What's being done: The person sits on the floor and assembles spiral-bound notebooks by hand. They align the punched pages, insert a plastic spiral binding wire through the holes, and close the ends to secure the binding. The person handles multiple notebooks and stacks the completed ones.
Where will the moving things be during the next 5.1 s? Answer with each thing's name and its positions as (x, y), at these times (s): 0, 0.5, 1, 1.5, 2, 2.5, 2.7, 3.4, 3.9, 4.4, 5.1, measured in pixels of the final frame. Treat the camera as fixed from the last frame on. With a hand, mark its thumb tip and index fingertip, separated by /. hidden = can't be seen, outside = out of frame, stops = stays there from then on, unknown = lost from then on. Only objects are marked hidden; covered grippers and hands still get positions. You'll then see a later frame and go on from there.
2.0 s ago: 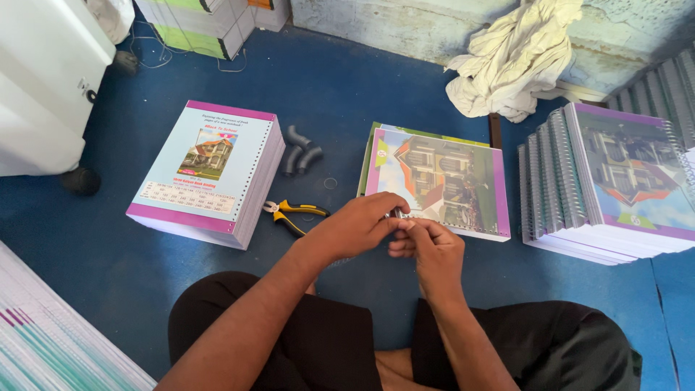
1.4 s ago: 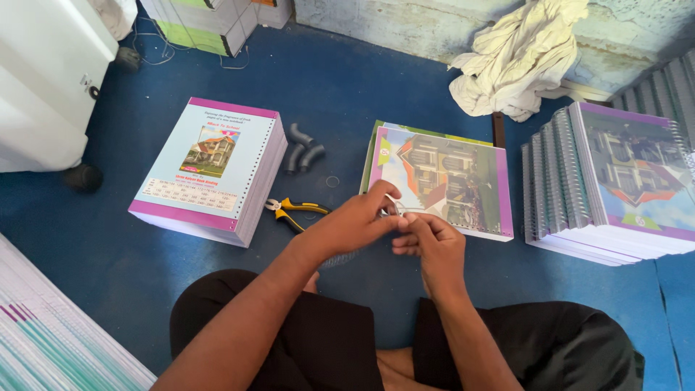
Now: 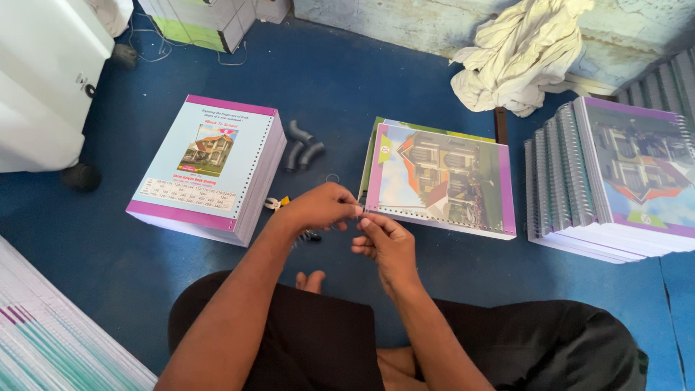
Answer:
left hand: (360, 210)/(356, 214) (364, 209)/(355, 219) (367, 204)/(356, 215) (368, 199)/(364, 215) (367, 199)/(363, 216) (366, 200)/(364, 215) (366, 199)/(363, 216) (368, 199)/(365, 215) (368, 196)/(363, 213) (369, 194)/(363, 212) (362, 197)/(358, 206)
right hand: (366, 221)/(361, 218) (370, 220)/(363, 222) (372, 215)/(361, 220) (373, 210)/(364, 217) (375, 210)/(356, 226) (375, 209)/(356, 223) (374, 207)/(356, 225) (374, 207)/(360, 221) (374, 205)/(358, 222) (374, 201)/(362, 225) (373, 207)/(363, 218)

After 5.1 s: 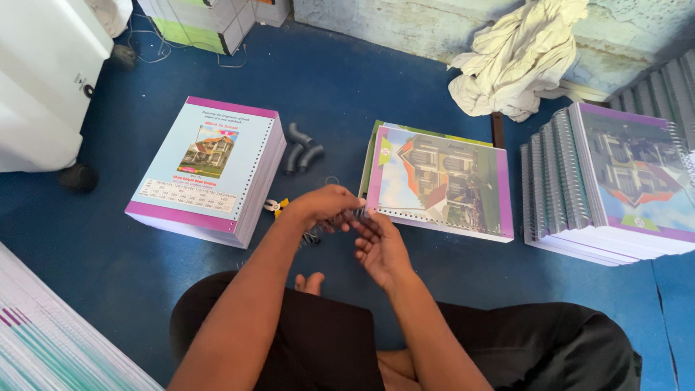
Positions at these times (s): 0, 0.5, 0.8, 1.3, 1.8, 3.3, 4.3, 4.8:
left hand: (363, 201)/(358, 210) (363, 219)/(360, 199) (355, 200)/(354, 206) (361, 221)/(360, 204) (355, 224)/(357, 200) (362, 207)/(355, 207) (370, 209)/(363, 212) (363, 203)/(357, 207)
right hand: (374, 211)/(364, 222) (375, 207)/(367, 223) (370, 215)/(367, 221) (368, 213)/(367, 224) (374, 212)/(365, 222) (376, 212)/(362, 225) (377, 208)/(362, 224) (369, 216)/(370, 208)

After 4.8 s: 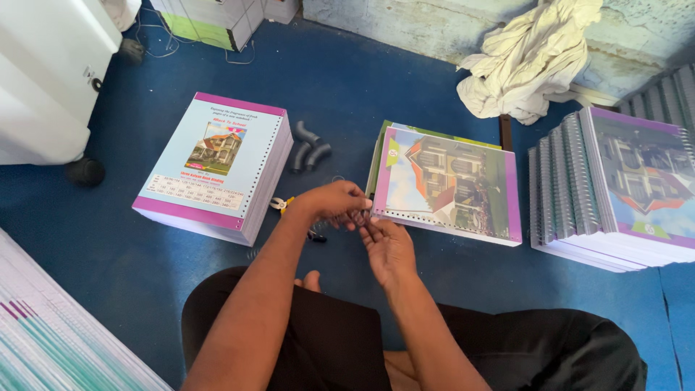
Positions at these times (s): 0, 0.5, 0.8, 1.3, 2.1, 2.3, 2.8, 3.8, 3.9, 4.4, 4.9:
left hand: (371, 202)/(364, 205) (363, 216)/(362, 198) (366, 206)/(362, 198) (365, 207)/(361, 206) (365, 201)/(356, 206) (358, 223)/(358, 196) (364, 211)/(352, 197) (355, 217)/(354, 195) (357, 214)/(353, 193) (356, 230)/(359, 201) (356, 228)/(358, 215)
right hand: (377, 215)/(378, 207) (380, 212)/(375, 216) (373, 218)/(372, 219) (387, 210)/(373, 216) (380, 215)/(378, 214) (382, 208)/(375, 220) (379, 213)/(378, 213) (389, 208)/(378, 217) stops

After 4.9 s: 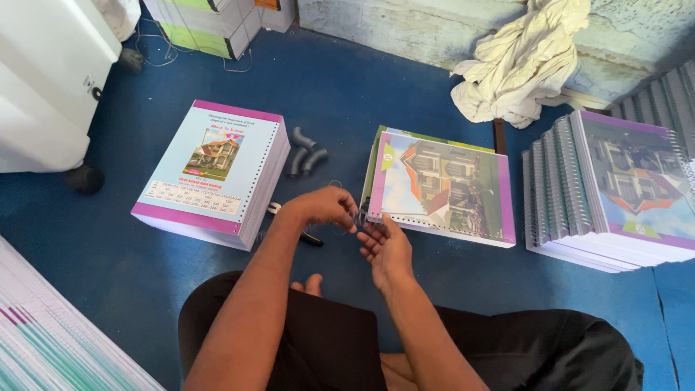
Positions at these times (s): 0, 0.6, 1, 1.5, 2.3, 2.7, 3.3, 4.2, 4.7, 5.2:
plastic spiral binding coil: (328, 223) (327, 225) (328, 223) (329, 224) (326, 227) (327, 227) (303, 231) (316, 215) stops
left hand: (352, 230)/(355, 217) (365, 206)/(350, 222) (360, 225)/(355, 221) (366, 210)/(350, 221) (357, 233)/(358, 204) (356, 220)/(356, 202) (354, 206)/(352, 219) (349, 209)/(352, 214) (365, 207)/(360, 216) (367, 214)/(360, 217)
right hand: (388, 214)/(370, 221) (385, 213)/(375, 214) (389, 211)/(371, 220) (381, 217)/(379, 215) (379, 215)/(377, 219) (377, 221)/(378, 217) (378, 214)/(373, 226) (388, 220)/(377, 227) (394, 217)/(381, 225) (392, 215)/(381, 233)

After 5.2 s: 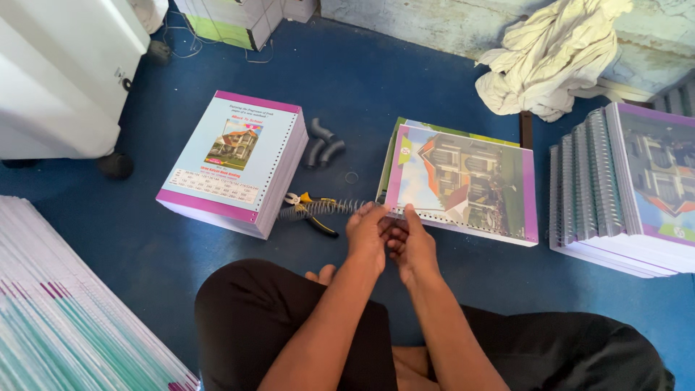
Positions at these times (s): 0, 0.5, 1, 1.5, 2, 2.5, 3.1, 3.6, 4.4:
left hand: (384, 204)/(377, 208) (379, 198)/(379, 204) (392, 206)/(381, 212) (373, 209)/(372, 210) (369, 200)/(372, 204) (379, 202)/(376, 210) (369, 210)/(364, 206) (369, 202)/(371, 202) (359, 201)/(365, 205)
right hand: (410, 207)/(397, 224) (404, 213)/(403, 214) (413, 208)/(404, 217) (413, 209)/(409, 216) (401, 223)/(404, 217) (411, 213)/(399, 224) (420, 213)/(400, 224) (407, 221)/(409, 221) (409, 217)/(409, 219)

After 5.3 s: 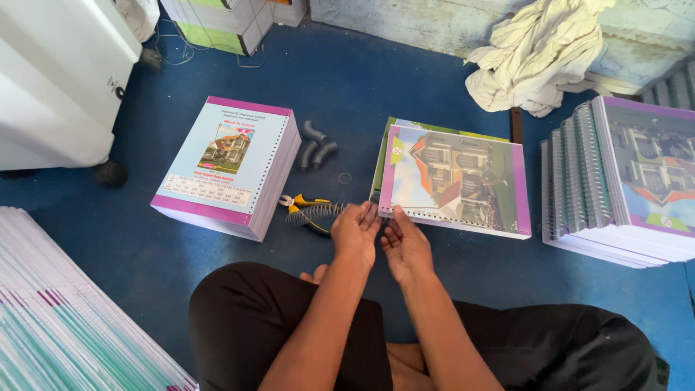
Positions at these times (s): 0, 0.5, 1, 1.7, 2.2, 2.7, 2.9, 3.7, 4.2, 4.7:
left hand: (360, 205)/(358, 205) (353, 196)/(360, 199) (359, 197)/(357, 203) (364, 196)/(359, 200) (365, 200)/(357, 203) (362, 202)/(357, 201) (366, 194)/(362, 202) (374, 194)/(367, 202) (363, 201)/(360, 196) (360, 192)/(362, 195)
right hand: (398, 209)/(396, 216) (395, 212)/(390, 214) (411, 214)/(396, 213) (414, 212)/(397, 213) (414, 210)/(397, 218) (417, 206)/(398, 217) (410, 214)/(405, 208) (404, 212)/(401, 208) (403, 211)/(402, 218) (418, 212)/(405, 211)

